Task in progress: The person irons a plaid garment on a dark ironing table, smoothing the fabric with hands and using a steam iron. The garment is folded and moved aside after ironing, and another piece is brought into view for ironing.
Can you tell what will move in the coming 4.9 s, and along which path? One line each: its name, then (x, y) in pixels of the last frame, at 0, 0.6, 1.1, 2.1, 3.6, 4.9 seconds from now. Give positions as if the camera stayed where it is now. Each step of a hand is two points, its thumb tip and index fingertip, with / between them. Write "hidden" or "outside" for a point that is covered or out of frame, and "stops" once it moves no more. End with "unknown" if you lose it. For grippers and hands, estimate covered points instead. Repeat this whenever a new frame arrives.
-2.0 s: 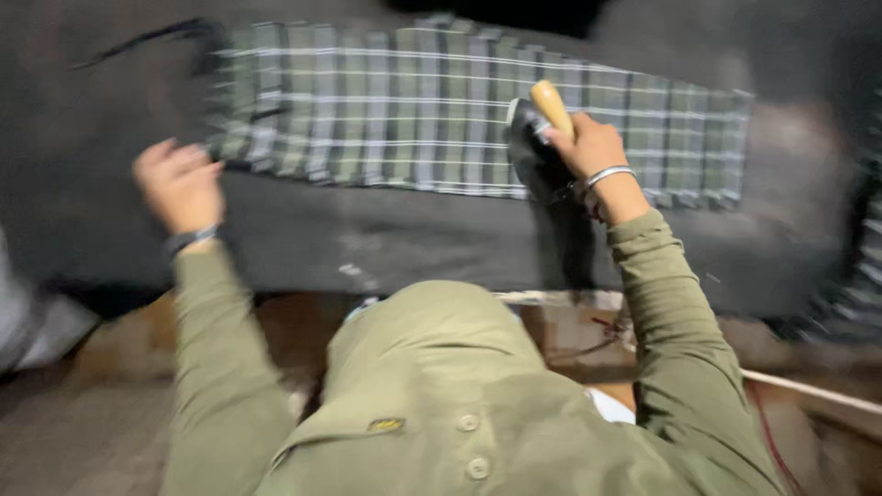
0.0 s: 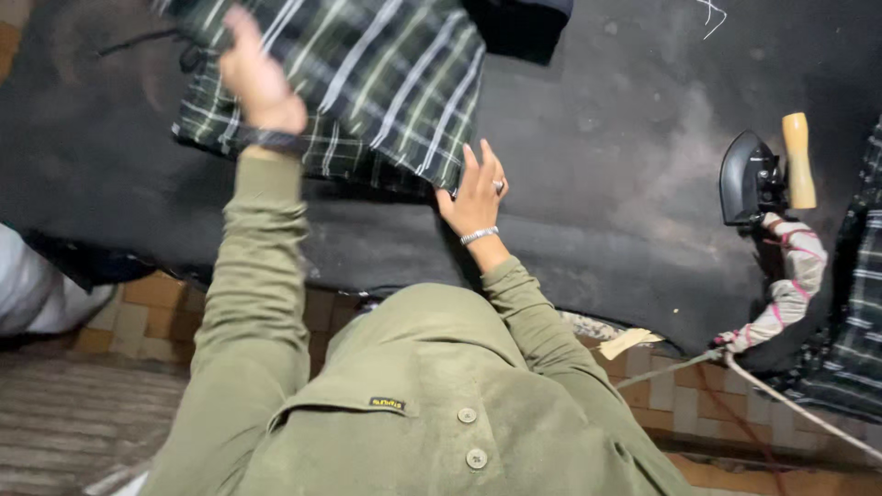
steam iron with wooden handle: (758, 176) (758, 176) (758, 176) (758, 176) (758, 176) (729, 152)
green plaid drawstring pants: (345, 94) (330, 119) (328, 116) (357, 142) (394, 79) (457, 146)
right hand: (438, 184)/(468, 139) (454, 202)/(465, 160) (443, 95)/(477, 68) (431, 155)/(466, 121) (483, 167)/(478, 158) (728, 157)/(758, 158)

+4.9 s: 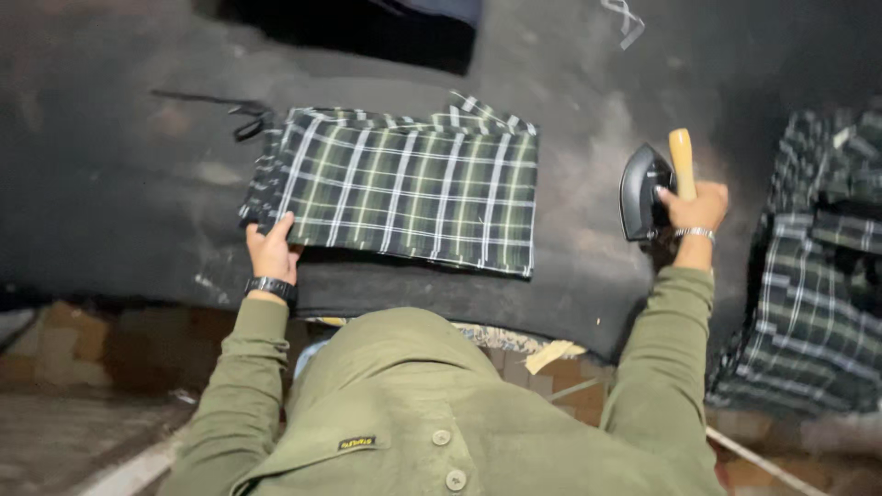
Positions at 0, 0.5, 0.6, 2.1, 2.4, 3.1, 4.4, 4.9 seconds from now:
steam iron with wooden handle: (653, 187) (433, 156) (374, 131) (652, 197) stops
green plaid drawstring pants: (400, 187) (368, 210) (361, 209) (407, 210) (410, 206) (437, 193) (700, 81) (700, 81)
left hand: (287, 216)/(272, 209) (277, 229)/(261, 222) (276, 232)/(262, 224) (298, 236)/(286, 228) (300, 230)/(293, 225) (311, 204)/(286, 180) (505, 74)/(484, 40) (446, 203)/(442, 194)
right hand: (654, 191)/(680, 191) (451, 168)/(460, 149) (396, 148)/(408, 131) (488, 247)/(512, 220) (519, 247)/(529, 232) (546, 263)/(543, 253) (730, 201)/(734, 203) (732, 305)/(740, 307)

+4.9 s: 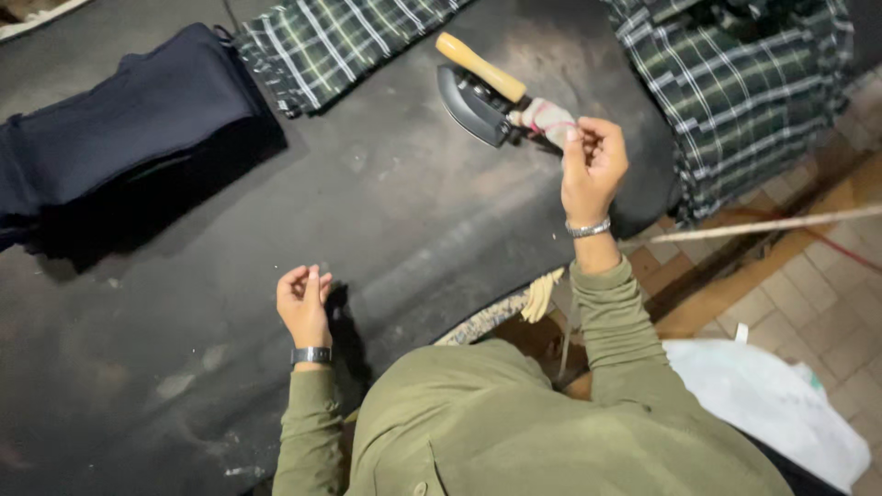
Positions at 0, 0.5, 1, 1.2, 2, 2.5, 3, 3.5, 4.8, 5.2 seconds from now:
green plaid drawstring pants: (338, 39) (338, 39) outside outside (370, 2) (369, 18) stops
green plaid pants with paper tag: hidden hidden hidden hidden hidden hidden (728, 61) (700, 107) (480, 298) (486, 281)
left hand: (313, 271)/(306, 266) (311, 166)/(308, 163) (298, 91)/(304, 99) (306, 72)/(295, 72) (300, 73)/(270, 80) (466, 227)/(468, 211) (442, 254)/(441, 236) (438, 259)/(438, 242) (278, 301)/(304, 273) (355, 279)/(342, 278)
right hand: (570, 138)/(579, 133) (492, 219)/(501, 210) (503, 202)/(509, 205) (498, 198)/(505, 200) (497, 193)/(504, 194) (500, 193)/(507, 196) (757, 106)/(779, 121) (726, 186)/(702, 197) (592, 234)/(606, 219) (553, 191)/(570, 174)

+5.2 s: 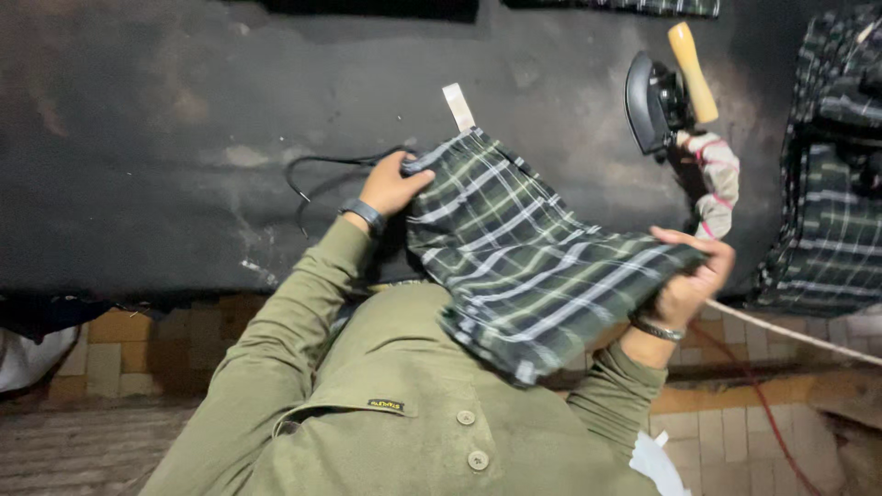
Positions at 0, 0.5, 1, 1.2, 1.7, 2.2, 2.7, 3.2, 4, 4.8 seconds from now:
green plaid pants with paper tag: (537, 269) (530, 150) (372, 155) (371, 164) (394, 162) (441, 169) (393, 175) (453, 184) (319, 146) (378, 126)
left hand: (431, 176)/(417, 167) (225, 107)/(234, 87) (147, 210)/(142, 205) (153, 179)/(162, 171) (164, 155)/(162, 154) (183, 164)/(183, 172) (293, 214)/(285, 202) (277, 207)/(274, 204) (272, 208)/(273, 200) (285, 198)/(287, 203)
right hand: (668, 242)/(696, 240) (678, 96)/(740, 64) (520, 200)/(540, 189) (522, 206)/(540, 191) (544, 192)/(563, 179) (602, 171)/(617, 163) (594, 213)/(596, 229) (614, 212)/(645, 202) (575, 136)/(571, 122) (617, 202)/(626, 206)

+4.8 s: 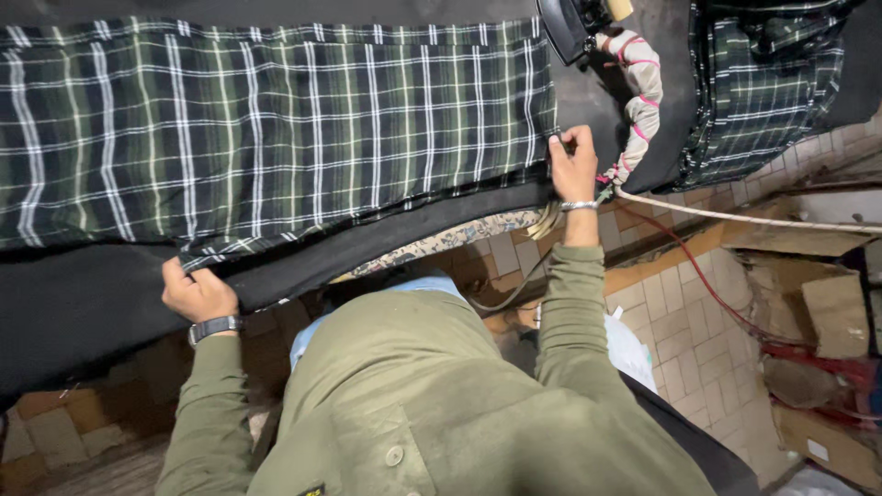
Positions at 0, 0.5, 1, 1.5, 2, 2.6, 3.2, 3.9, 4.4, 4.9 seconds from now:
green plaid pants with paper tag: (262, 138) (219, 149) (253, 148) (186, 173) (230, 156) (219, 163) (287, 154) hidden hidden (67, 191)
left hand: (187, 255)/(192, 258) (185, 262)/(186, 250) (189, 262)/(197, 264) (167, 272)/(166, 266) (169, 267)/(179, 269) (163, 273)/(167, 265) (173, 265)/(181, 265) outside outside (104, 258)/(98, 252)
right hand: (552, 143)/(562, 143) (352, 270)/(327, 251) (534, 157)/(545, 152) (341, 314)/(347, 291) (532, 172)/(538, 178) (419, 171)/(423, 163) (544, 160)/(558, 168) (641, 76)/(636, 93) outside (495, 48)/(499, 44)

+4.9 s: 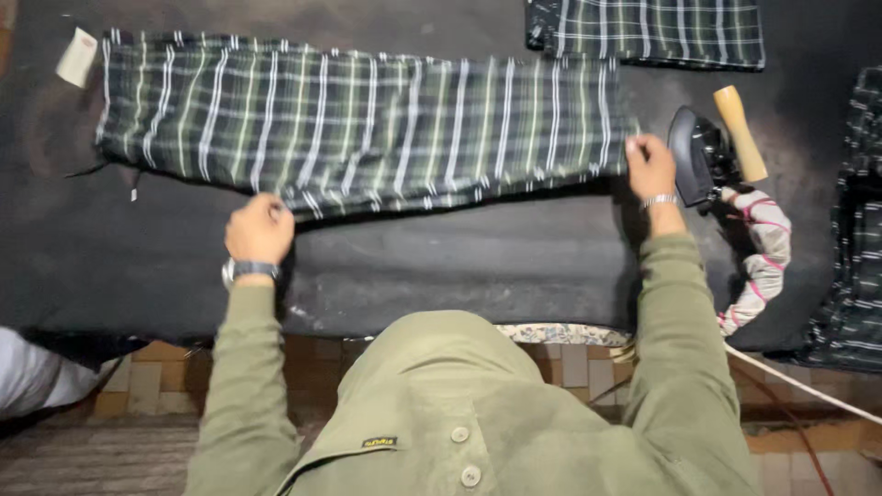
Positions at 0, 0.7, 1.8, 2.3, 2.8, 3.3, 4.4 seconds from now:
green plaid pants with paper tag: (361, 124) (348, 136) (371, 114) (396, 119) stops
left hand: (281, 206)/(278, 201) (243, 184)/(239, 177) (306, 204)/(298, 210) (383, 210)/(378, 182) (449, 203)/(440, 193) (501, 238)/(498, 194) (507, 237)/(506, 196)
right hand: (628, 136)/(633, 134) (636, 172)/(643, 160) (637, 123)/(656, 108) (643, 160)/(662, 168) (630, 166)/(650, 168) (629, 160)/(653, 152) (573, 116)/(583, 77)

